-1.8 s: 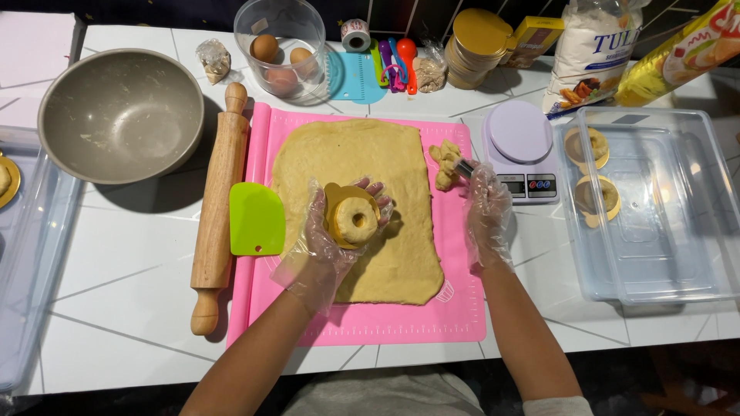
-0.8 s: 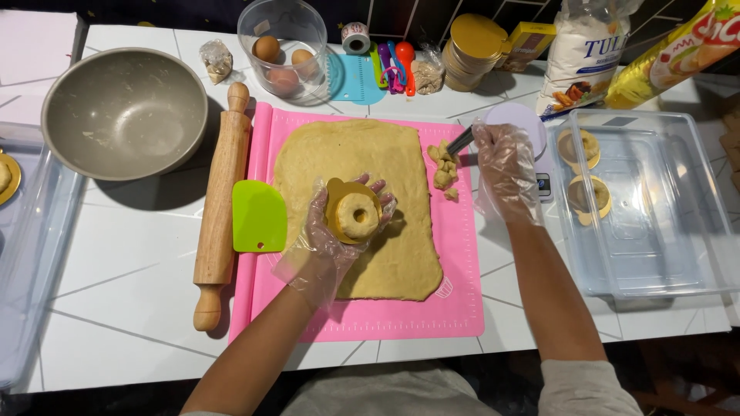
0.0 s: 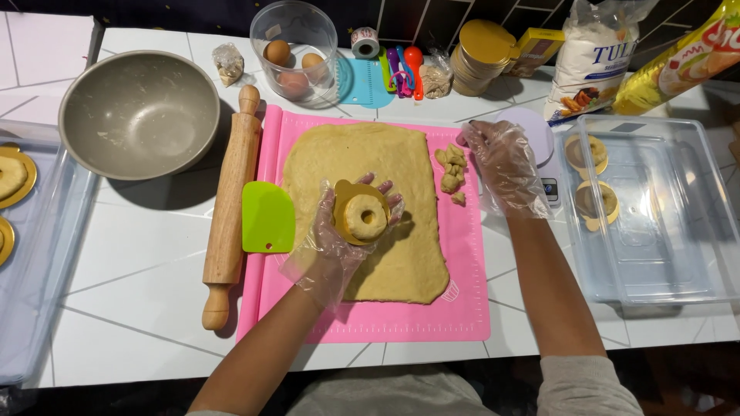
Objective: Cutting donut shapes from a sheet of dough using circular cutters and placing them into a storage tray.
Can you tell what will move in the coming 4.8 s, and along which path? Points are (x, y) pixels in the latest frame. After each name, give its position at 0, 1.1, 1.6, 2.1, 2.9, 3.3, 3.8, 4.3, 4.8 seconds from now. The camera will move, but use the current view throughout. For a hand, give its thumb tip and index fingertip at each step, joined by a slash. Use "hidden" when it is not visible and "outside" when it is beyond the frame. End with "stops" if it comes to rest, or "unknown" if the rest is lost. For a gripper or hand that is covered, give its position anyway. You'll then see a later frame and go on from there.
dough ring on gold cardboard base: (363, 215) (377, 225) (380, 227) (380, 224) (373, 218) (372, 222) (390, 254) (392, 270) (374, 217)
left hand: (330, 186)/(372, 175) (352, 201)/(389, 188) (350, 190)/(401, 204) (361, 204)/(392, 207) (346, 196)/(389, 186) (345, 190)/(386, 186) (357, 221)/(393, 215) (368, 247)/(411, 239) (341, 196)/(375, 182)
right hand: (467, 127)/(484, 129) (378, 234)/(392, 215) (375, 256)/(383, 225) (374, 254)/(386, 231) (387, 246)/(399, 209) (396, 234)/(388, 193) (429, 229)/(387, 226) (411, 228)/(382, 236) (393, 240)/(397, 223)

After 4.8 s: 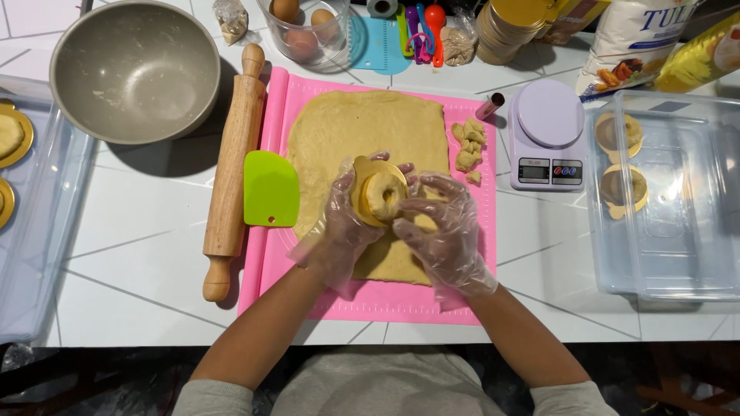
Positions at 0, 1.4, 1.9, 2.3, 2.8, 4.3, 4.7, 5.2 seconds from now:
dough ring on gold cardboard base: (382, 194) (374, 192) (380, 195) (395, 210) (397, 247) (385, 212) (392, 234) (378, 198)
left hand: (347, 170)/(384, 156) (332, 168)/(380, 154) (342, 171)/(386, 160) (371, 169)/(411, 178) (388, 186)/(422, 214) (384, 158)/(409, 176) (386, 189)/(400, 190) (353, 165)/(401, 170)
right hand: (400, 221)/(405, 202) (373, 243)/(360, 217) (381, 246)/(371, 213) (390, 249)/(382, 210) (440, 208)/(385, 209) (434, 200)/(422, 161) (440, 198)/(415, 188) (424, 206)/(404, 201)

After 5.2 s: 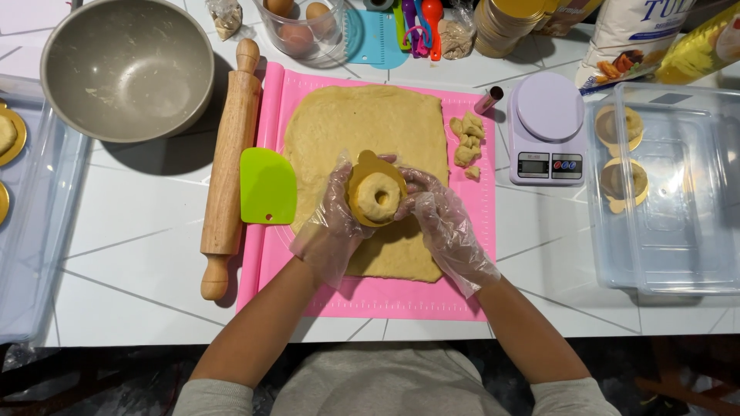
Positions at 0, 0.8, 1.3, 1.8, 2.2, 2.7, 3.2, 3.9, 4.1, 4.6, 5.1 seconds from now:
dough ring on gold cardboard base: (377, 194) (388, 216) (388, 214) (392, 225) (397, 228) (383, 194) (392, 193) (386, 196) (387, 196) (397, 239) (393, 233)
left hand: (352, 160)/(400, 166) (376, 173)/(388, 176) (385, 163)/(407, 180) (392, 171)/(405, 189) (397, 177)/(423, 197) (348, 176)/(386, 153) (361, 177)/(388, 157) (351, 167)/(402, 160) (348, 167)/(399, 160) (388, 174)/(425, 216) (379, 164)/(429, 200)
right hand: (423, 202)/(403, 196) (434, 190)/(415, 173) (428, 186)/(408, 174) (440, 197)/(409, 165) (427, 198)/(406, 179) (372, 224)/(394, 196) (379, 214)/(402, 206) (381, 227)/(393, 200) (377, 235)/(390, 198) (448, 209)/(398, 205) (434, 200)/(381, 176)

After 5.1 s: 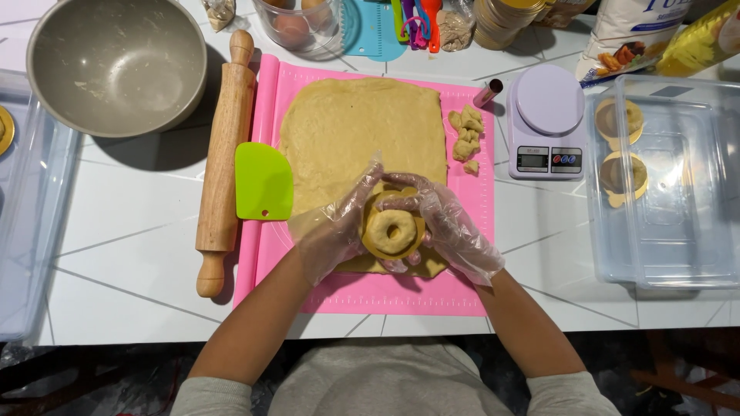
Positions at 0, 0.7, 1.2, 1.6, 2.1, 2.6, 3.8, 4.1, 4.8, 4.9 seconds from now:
dough ring on gold cardboard base: (392, 229) (368, 180) (370, 183) (364, 180) (370, 181) (362, 181) (389, 214) (400, 242) (395, 234) (393, 227)
left hand: (377, 159)/(429, 196) (330, 155)/(375, 141) (332, 157)/(377, 143) (324, 162)/(362, 144) (330, 163)/(367, 145) (321, 160)/(361, 142) (388, 155)/(413, 183) (392, 196)/(404, 208) (390, 208)/(421, 195) (389, 179)/(417, 202)
right hand: (434, 195)/(380, 171) (421, 194)/(408, 165) (410, 204)/(402, 163) (413, 219)/(405, 178) (393, 211)/(386, 172) (399, 217)/(390, 181) (428, 205)/(404, 179) (442, 200)/(394, 204) (425, 201)/(378, 193) (426, 192)/(386, 180)

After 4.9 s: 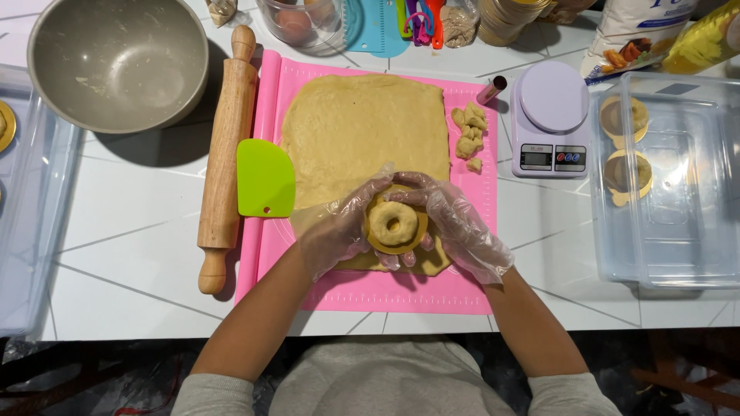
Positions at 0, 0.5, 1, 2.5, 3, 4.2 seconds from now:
dough ring on gold cardboard base: (394, 223) (382, 192) (372, 180) (400, 209) (400, 206) (414, 186)
left hand: (390, 175)/(418, 198) (363, 145)/(400, 158) (336, 170)/(371, 135) (386, 173)/(399, 178) (385, 165)/(404, 173) (355, 203)/(371, 188)
right hand: (427, 188)/(387, 176) (444, 182)/(409, 155) (419, 190)/(403, 162) (432, 167)/(405, 158) (433, 172)/(408, 161) (463, 174)/(417, 157)

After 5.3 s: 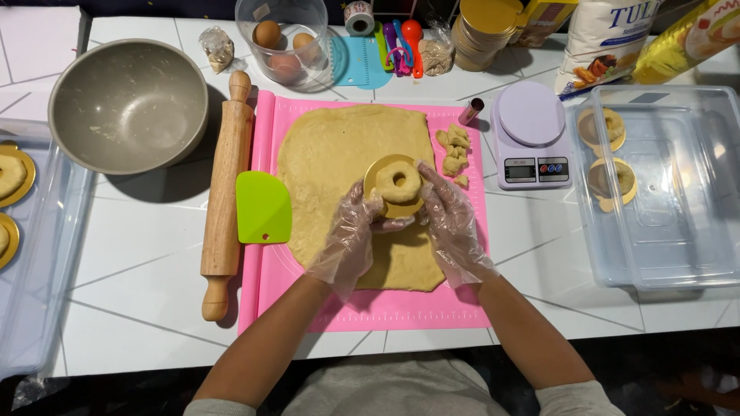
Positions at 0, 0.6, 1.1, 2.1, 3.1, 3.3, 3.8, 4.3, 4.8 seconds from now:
dough ring on gold cardboard base: (397, 184) (395, 178) (399, 180) (384, 178) (566, 158) (676, 178) (635, 230) (630, 233) (634, 241)
left hand: (387, 197)/(382, 173) (385, 198)/(374, 175) (390, 195)/(395, 176) (355, 196)/(351, 167) (367, 188)/(378, 213) (356, 187)/(356, 225) (352, 180)/(352, 224) (347, 182)/(366, 201) (377, 198)/(385, 205)
right hand: (417, 191)/(416, 162) (417, 189)/(421, 160) (426, 182)/(424, 162) (405, 200)/(405, 161) (590, 174)/(587, 150) (697, 188)/(692, 181) (660, 237)/(655, 228) (660, 230)/(660, 231) (561, 199)/(557, 212)

